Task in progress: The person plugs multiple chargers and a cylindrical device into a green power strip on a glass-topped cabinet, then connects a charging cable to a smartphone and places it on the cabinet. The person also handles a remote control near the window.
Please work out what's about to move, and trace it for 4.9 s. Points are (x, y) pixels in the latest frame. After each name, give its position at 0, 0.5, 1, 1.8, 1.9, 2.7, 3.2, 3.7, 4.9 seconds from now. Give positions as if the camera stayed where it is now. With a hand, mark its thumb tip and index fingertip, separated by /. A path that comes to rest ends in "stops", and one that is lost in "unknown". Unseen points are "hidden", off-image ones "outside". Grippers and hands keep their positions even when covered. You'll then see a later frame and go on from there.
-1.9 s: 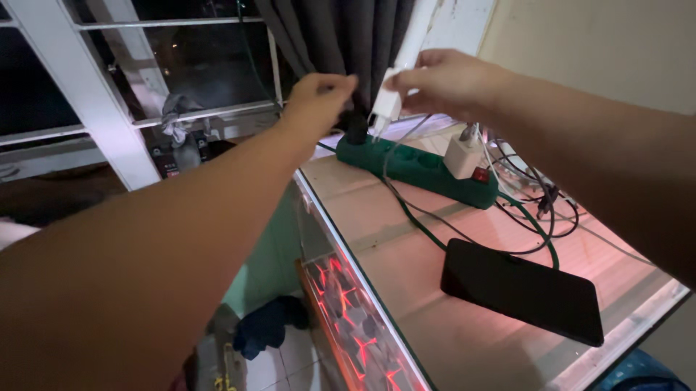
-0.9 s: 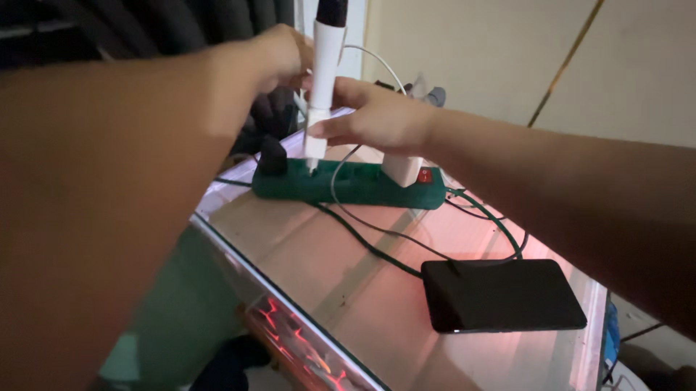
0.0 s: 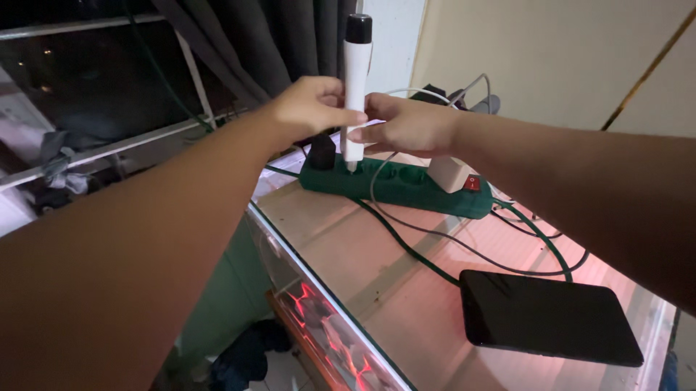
white cylindrical device with black cap and plug base: (356, 89) (343, 85) (385, 99) (375, 97) (369, 98) (360, 100) (353, 106) (351, 102) (366, 75)
left hand: (363, 114)/(363, 102) (348, 111)/(352, 99) (313, 189)/(322, 141) (316, 187)/(325, 125) (316, 184)/(329, 125) (354, 148)/(338, 139) (349, 152)/(338, 143) (349, 150)/(333, 136) (539, 103)/(524, 100)
right hand: (352, 135)/(348, 119) (349, 147)/(352, 130) (356, 151)/(357, 142) (354, 153)/(353, 136) (354, 156)/(350, 145) (348, 165)/(349, 158) (346, 171)/(344, 154) (340, 166)/(348, 157) (605, 126)/(588, 119)

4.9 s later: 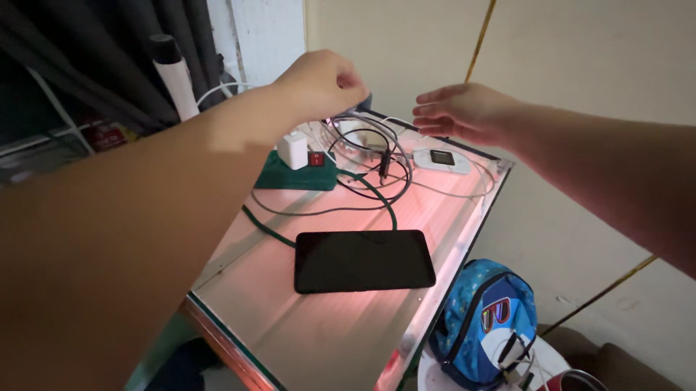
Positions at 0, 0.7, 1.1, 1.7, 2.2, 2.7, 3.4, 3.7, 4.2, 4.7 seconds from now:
cream charger adapter: (370, 137) (370, 137) (371, 140) (386, 129) (377, 72) (319, 54) (218, 191) (219, 141) (195, 101) (222, 141)
white charging cable: hidden hidden hidden hidden (395, 47) (351, 104) (253, 116) (233, 94) (226, 42) (237, 94)
left hand: (361, 93)/(354, 91) (327, 83)/(313, 95) (324, 84)/(313, 97) (328, 91)/(322, 100) (379, 108)/(364, 66) (336, 55)/(315, 20) (249, 152)/(250, 142) (241, 107)/(226, 93) (217, 108)/(215, 100) (282, 209)/(299, 181)
right hand: (425, 107)/(420, 102) (362, 126)/(365, 116) (364, 137)/(378, 141) (383, 133)/(394, 101) (373, 91)/(388, 35) (334, 18)/(336, 7) (279, 71)/(281, 61) (239, 95)/(235, 93) (222, 115)/(236, 77) (261, 147)/(243, 121)

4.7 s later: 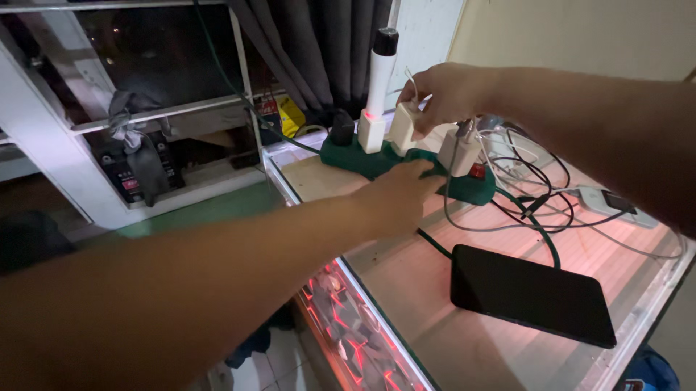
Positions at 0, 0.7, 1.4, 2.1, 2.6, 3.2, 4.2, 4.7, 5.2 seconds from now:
cream charger adapter: (403, 127) (407, 132) (399, 138) (413, 140) stops
white charging cable: (411, 80) (405, 89) (403, 104) (445, 51) (527, 63) (541, 102) (388, 211) (406, 179) (466, 190)
black smartphone: (532, 295) (532, 295) (532, 295) (532, 295) (532, 295) (532, 295) (520, 284) (520, 246) (502, 197)
left hand: (416, 204)/(440, 181) (405, 222)/(431, 197) (406, 195)/(417, 179) (424, 95)/(414, 70) (497, 63)/(491, 69) (562, 15)/(570, 21) (431, 211)/(432, 212) (435, 222)/(429, 225) (470, 193)/(453, 195)
right hand: (420, 138)/(404, 109) (424, 144)/(412, 111) (412, 156)/(404, 127) (462, 23)/(444, 36) (610, 50)/(596, 41) (578, 83)/(564, 85) (509, 279)/(489, 223) (505, 216)/(489, 218) (508, 195)/(478, 200)

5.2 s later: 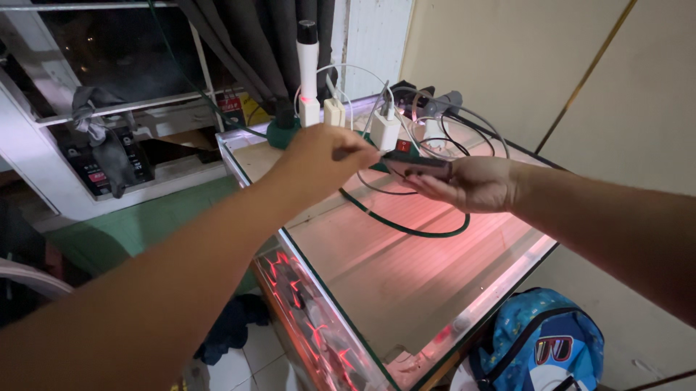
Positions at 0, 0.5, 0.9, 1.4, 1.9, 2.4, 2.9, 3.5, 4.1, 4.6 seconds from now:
white charging cable: (375, 154) (397, 152) (402, 155) (352, 149) (352, 156) (354, 103) (401, 195) (383, 187) (398, 191) (403, 212)
black smartphone: (418, 166) (418, 163) (419, 166) (406, 181) (402, 191) (396, 157) (327, 152) (325, 156) (311, 149) (321, 155)
left hand: (376, 156)/(367, 160) (394, 157)/(390, 152) (396, 156)/(390, 153) (380, 188)/(376, 194) (341, 165)/(353, 187) (364, 140)/(384, 151) (310, 145)/(319, 146) (301, 153)/(312, 153) (305, 143)/(317, 143) (320, 153)/(324, 150)
right hand: (430, 169)/(406, 175) (424, 166)/(404, 174) (418, 165)/(399, 178) (425, 167)/(417, 171) (402, 160)/(382, 182) (393, 149)/(375, 159) (390, 152)/(392, 160) (369, 157)/(353, 168) (371, 166)/(364, 176) (377, 186)/(370, 193)

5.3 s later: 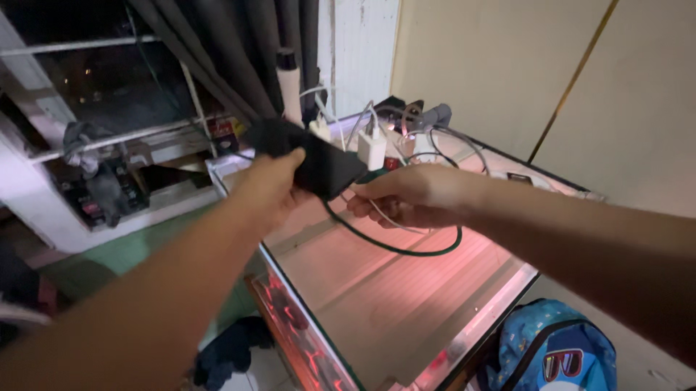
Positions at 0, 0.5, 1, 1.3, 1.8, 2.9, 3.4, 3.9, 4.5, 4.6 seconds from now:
white charging cable: (391, 220) (414, 200) (456, 244) (405, 270) (379, 275) (340, 274) stops
black smartphone: (307, 157) (452, 72) (575, 192) (504, 228) (480, 233) (486, 237) stops
white charger with gray cable: (424, 149) (424, 149) (424, 149) (424, 149) (424, 149) (435, 149) (449, 129) (479, 53) (485, 43) (476, 62)
left hand: (302, 144)/(305, 144) (398, 64)/(421, 108) (472, 212)/(462, 239) (434, 242)/(427, 219) (425, 251)/(431, 215) (348, 221)/(352, 207) (379, 204)/(383, 195) (401, 52)/(413, 41) (453, 91)/(455, 98) (431, 79)/(433, 87)
right hand: (358, 189)/(352, 201) (471, 61)/(448, 72) (582, 187)/(569, 190) (516, 229)/(502, 228) (502, 246)/(533, 264) (434, 159)/(432, 157) (454, 118)/(442, 134) (492, 39)/(480, 42) (481, 40)/(470, 45) (473, 62)/(466, 62)

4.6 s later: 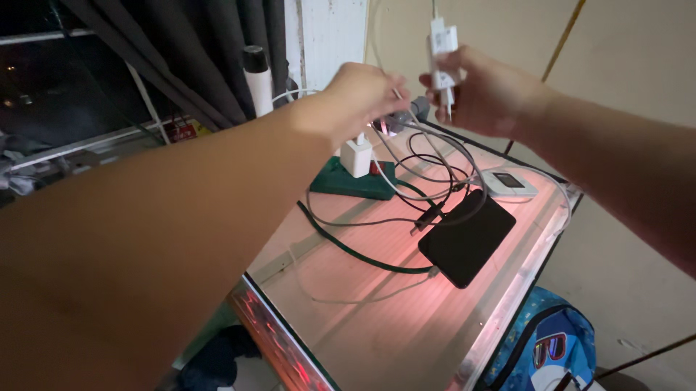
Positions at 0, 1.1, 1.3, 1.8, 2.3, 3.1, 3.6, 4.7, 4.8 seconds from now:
white charger with gray cable: (444, 59) (449, 73) (446, 76) (492, 10) (470, 75) (496, 68) (483, 81) (454, 67) (455, 52)
small white device with a screen: (507, 182) (481, 183) (477, 183) (450, 173) (451, 176) (449, 153) (455, 146) (441, 173) (441, 173)
black cable with inline switch: (430, 215) (443, 204) (443, 203) (474, 194) (443, 167) (461, 168) (418, 220) stops
left hand: (399, 77)/(402, 85) (408, 44)/(417, 57) (418, 59)/(418, 63) (451, 126)/(442, 134) (438, 90)/(437, 98) (389, 1)/(393, 7) unknown
right hand: (441, 60)/(434, 59) (453, 60)/(432, 73) (449, 62)/(428, 80) outside (469, 60)/(454, 79) (497, 66)/(489, 73) (481, 83)/(482, 82) (466, 51)/(439, 73) (468, 35)/(440, 59)

